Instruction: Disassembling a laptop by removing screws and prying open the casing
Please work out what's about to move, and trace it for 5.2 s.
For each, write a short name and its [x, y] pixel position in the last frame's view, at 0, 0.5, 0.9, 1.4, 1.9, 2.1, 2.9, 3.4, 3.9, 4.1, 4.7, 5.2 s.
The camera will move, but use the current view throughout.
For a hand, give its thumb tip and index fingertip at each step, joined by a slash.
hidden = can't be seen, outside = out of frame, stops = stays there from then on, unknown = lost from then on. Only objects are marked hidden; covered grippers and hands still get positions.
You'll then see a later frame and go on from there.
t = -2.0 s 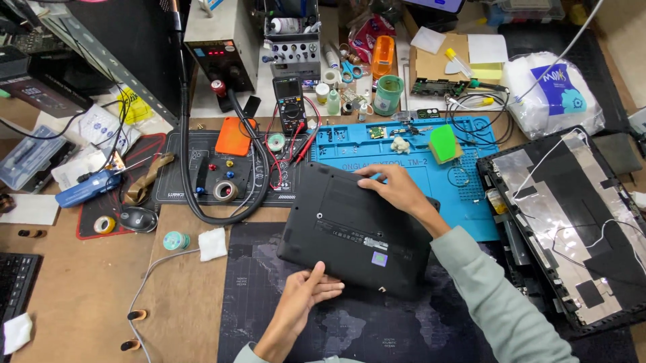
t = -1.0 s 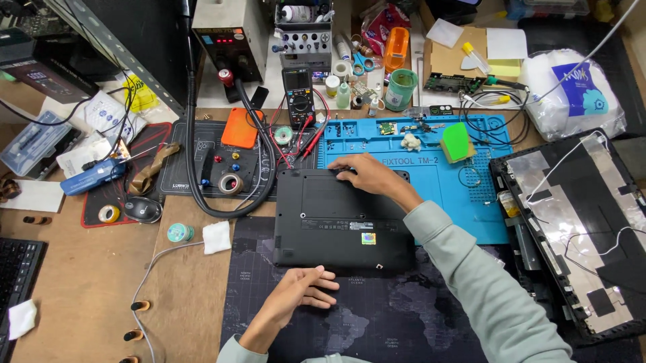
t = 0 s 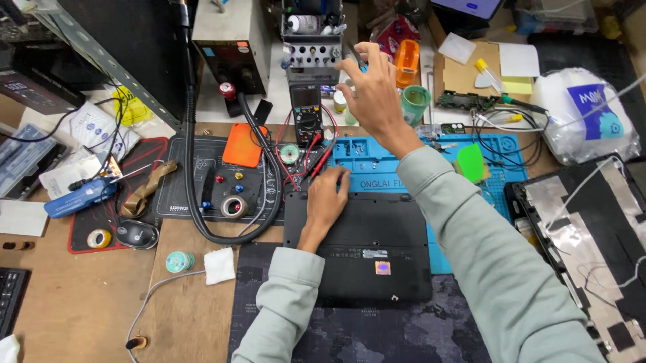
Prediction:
black pry tool: [357, 56] [339, 37] [348, 49] [387, 170] [423, 166] [436, 187] [404, 169] [391, 169] [388, 172] [390, 171] [398, 173] [401, 170]
left hand: [346, 174]/[349, 174] [345, 174]/[347, 174] [345, 174]/[347, 174] [356, 185]/[352, 184] [378, 216]/[370, 190] [378, 217]/[372, 191] [386, 215]/[372, 191] [390, 219]/[381, 196] [395, 219]/[380, 198] [397, 219]/[380, 199] [398, 218]/[382, 199] [384, 214]/[378, 197]
right hand: [338, 86]/[340, 67] [330, 55]/[331, 53] [353, 45]/[354, 43] [394, 157]/[396, 153] [420, 164]/[412, 150] [431, 173]/[426, 150] [397, 179]/[400, 173] [386, 179]/[386, 171] [382, 181]/[384, 175] [384, 181]/[385, 175] [397, 182]/[394, 177] [402, 179]/[399, 178]

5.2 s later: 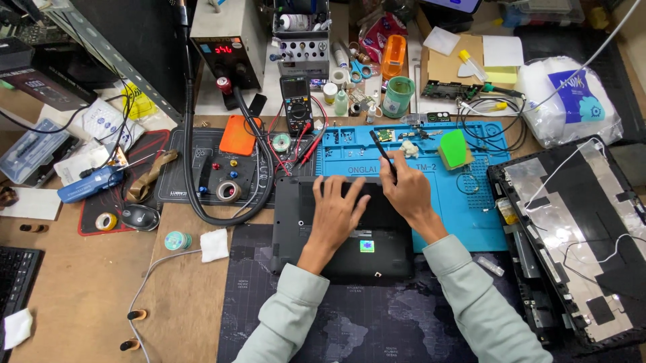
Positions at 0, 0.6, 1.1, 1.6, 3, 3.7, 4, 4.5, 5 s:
black laptop with red trim: [343, 228] [343, 228] [343, 228] [343, 228] [348, 213] [357, 192] [363, 189] [356, 200] [354, 203]
black access panel with foil lining: [355, 205] [410, 226] [458, 233] [460, 232] [457, 243] stops
black pry tool: [384, 154] [402, 185] [460, 218] [453, 221] [453, 175] [478, 203] [484, 200] [504, 160] [475, 172]
left hand: [368, 197]/[362, 181] [385, 207]/[376, 204] [430, 231]/[436, 218] [378, 201]/[378, 186] [300, 179]/[266, 166] [303, 194]/[270, 179] [314, 188]/[310, 166] [406, 205]/[396, 180] [402, 204]/[400, 186]
right hand: [384, 163]/[382, 162] [405, 190]/[391, 204] [429, 247]/[459, 241] [438, 243]/[459, 240] [434, 185]/[443, 197] [452, 190]/[467, 216] [454, 193]/[473, 213] [501, 172]/[494, 154] [456, 181]/[454, 176]

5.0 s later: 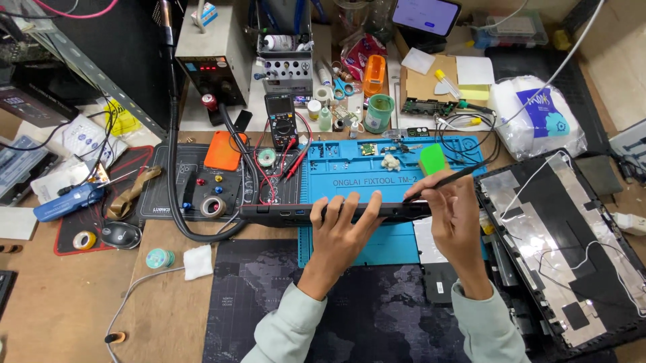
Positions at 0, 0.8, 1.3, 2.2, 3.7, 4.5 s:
black pry tool: [446, 180] [420, 157] [425, 154] [380, 162] [332, 143] [502, 182]
left hand: [382, 213]/[378, 196] [385, 212]/[379, 197] [381, 210]/[379, 194] [331, 205]/[313, 187] [325, 206]/[304, 190] [378, 211]/[370, 191]
right hand: [429, 189]/[427, 184] [413, 171]/[407, 168] [408, 188]/[407, 173] [363, 178]/[361, 172] [319, 168]/[317, 161] [477, 181]/[481, 179]

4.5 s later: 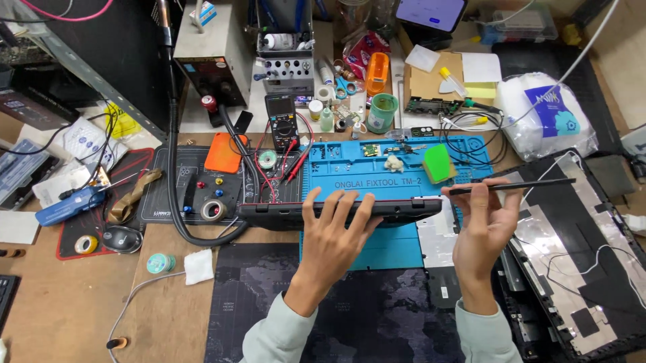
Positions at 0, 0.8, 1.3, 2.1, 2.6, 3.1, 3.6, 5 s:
black laptop with red trim: [340, 213] [330, 230] [324, 257] [340, 253] [343, 254] [340, 249] [332, 242] [298, 217]
black pry tool: [510, 187] [469, 205] [447, 209] [410, 150] [407, 144] [414, 159] [409, 171] [433, 180]
left hand: [380, 216]/[372, 196] [300, 223]/[283, 206] [283, 214]/[276, 202] [341, 181]/[341, 157] [348, 182]/[347, 158] [341, 177]/[339, 154] [319, 170]/[314, 148] [235, 153]/[223, 138]
right hand: [484, 185]/[488, 183] [446, 213]/[444, 210] [422, 222]/[423, 220] [381, 161]/[385, 159] [374, 157]/[382, 156] [386, 176]/[387, 170] [384, 192]/[387, 188] [400, 185]/[390, 183]

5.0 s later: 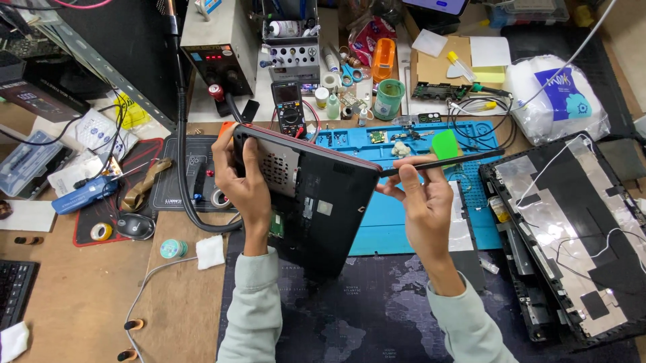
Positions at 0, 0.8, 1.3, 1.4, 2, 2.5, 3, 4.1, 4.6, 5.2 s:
black laptop with red trim: [308, 202] [300, 200] [301, 200] [301, 201] [301, 197] [302, 194] [302, 196] [290, 226] [288, 217] [295, 197]
black pry tool: [442, 162] [420, 181] [414, 183] [416, 178] [402, 201] [387, 231] [396, 214] [365, 159] [362, 217] [421, 198]
left hand: [245, 138]/[233, 123] [238, 143]/[224, 131] [239, 141]/[226, 131] [239, 142]/[225, 130] [241, 137]/[229, 126] [244, 137]/[232, 124] [241, 137]/[229, 126] [211, 190]/[194, 175] [206, 175]/[194, 161] [193, 182]/[179, 168]
right hand: [409, 167]/[398, 166] [394, 175]/[384, 171] [388, 181]/[378, 180] [390, 178]/[379, 179] [382, 201]/[372, 202] [366, 233]/[360, 236] [374, 217]/[363, 218] [317, 182]/[312, 179] [338, 250]/[356, 248] [362, 241]/[400, 235]

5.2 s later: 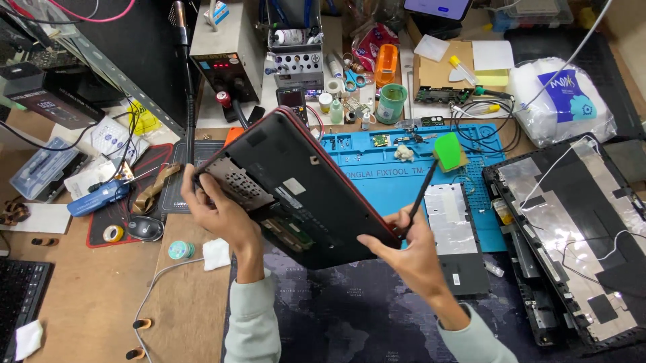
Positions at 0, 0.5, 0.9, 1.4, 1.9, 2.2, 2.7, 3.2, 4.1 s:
black laptop with red trim: [298, 194] [358, 206] [343, 209] [339, 210] [348, 202] [338, 208] stops
black pry tool: [421, 195] [453, 142] [429, 141] [419, 154] [419, 160] [415, 164] [437, 149] [355, 161] [357, 161]
left hand: [201, 179]/[188, 166] [278, 214]/[275, 209] [276, 232]/[272, 230] [269, 234]/[269, 226] [344, 197]/[321, 177] [350, 200]/[325, 191] [357, 199]/[329, 194] [356, 196]/[329, 194] [366, 201]/[330, 194]
right hand: [364, 237]/[401, 231] [410, 205]/[447, 185] [402, 204]/[431, 184] [393, 208]/[419, 193] [397, 204]/[423, 197] [394, 210]/[420, 202] [417, 169]/[405, 181] [334, 187]/[329, 176] [344, 186]/[341, 185]

